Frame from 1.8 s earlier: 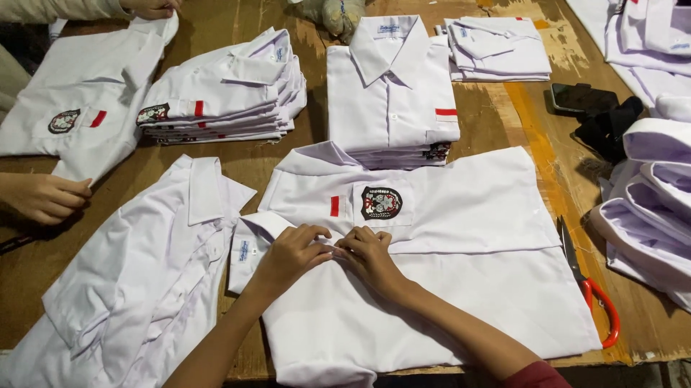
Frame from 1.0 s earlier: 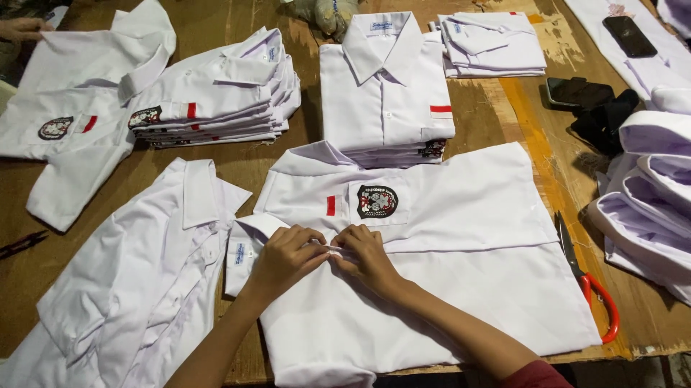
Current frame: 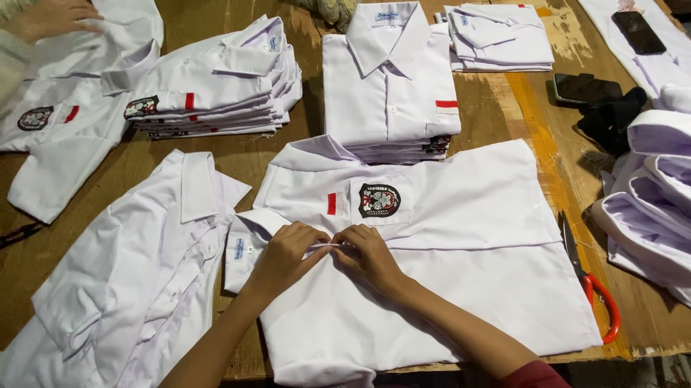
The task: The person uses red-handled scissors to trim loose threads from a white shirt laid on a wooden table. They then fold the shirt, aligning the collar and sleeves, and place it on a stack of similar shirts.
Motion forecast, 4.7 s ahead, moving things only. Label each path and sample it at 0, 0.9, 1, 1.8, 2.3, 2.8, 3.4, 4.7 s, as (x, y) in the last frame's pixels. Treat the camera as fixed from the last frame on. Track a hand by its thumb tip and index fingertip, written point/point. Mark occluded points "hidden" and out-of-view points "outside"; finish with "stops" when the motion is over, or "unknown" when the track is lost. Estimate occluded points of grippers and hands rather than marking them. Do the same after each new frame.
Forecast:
left hand: (330, 247)/(327, 239) (328, 249)/(321, 252) (328, 249)/(321, 253) (326, 251)/(324, 250) (323, 248)/(322, 240) (324, 250)/(322, 243) (325, 251)/(325, 248) (324, 256)/(329, 225)
right hand: (333, 251)/(333, 244) (337, 252)/(332, 246) (336, 252)/(332, 245) (332, 250)/(329, 243) (339, 251)/(329, 244) (333, 250)/(325, 247) (334, 247)/(329, 245) (430, 254)/(418, 233)

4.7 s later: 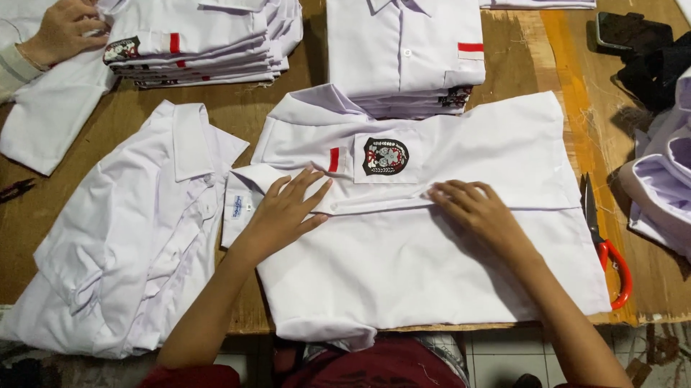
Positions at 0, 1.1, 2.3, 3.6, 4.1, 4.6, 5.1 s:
left hand: (326, 216)/(332, 184) (376, 213)/(374, 198) (375, 206)/(369, 203) (376, 205)/(372, 205) (376, 207)/(370, 209) (375, 206)/(380, 196) (376, 206)/(373, 201)
right hand: (438, 216)/(427, 194) (393, 217)/(391, 201) (389, 205)/(391, 203) (387, 205)/(383, 202) (386, 204)/(388, 207) (394, 202)/(390, 206) (388, 201)/(384, 201)

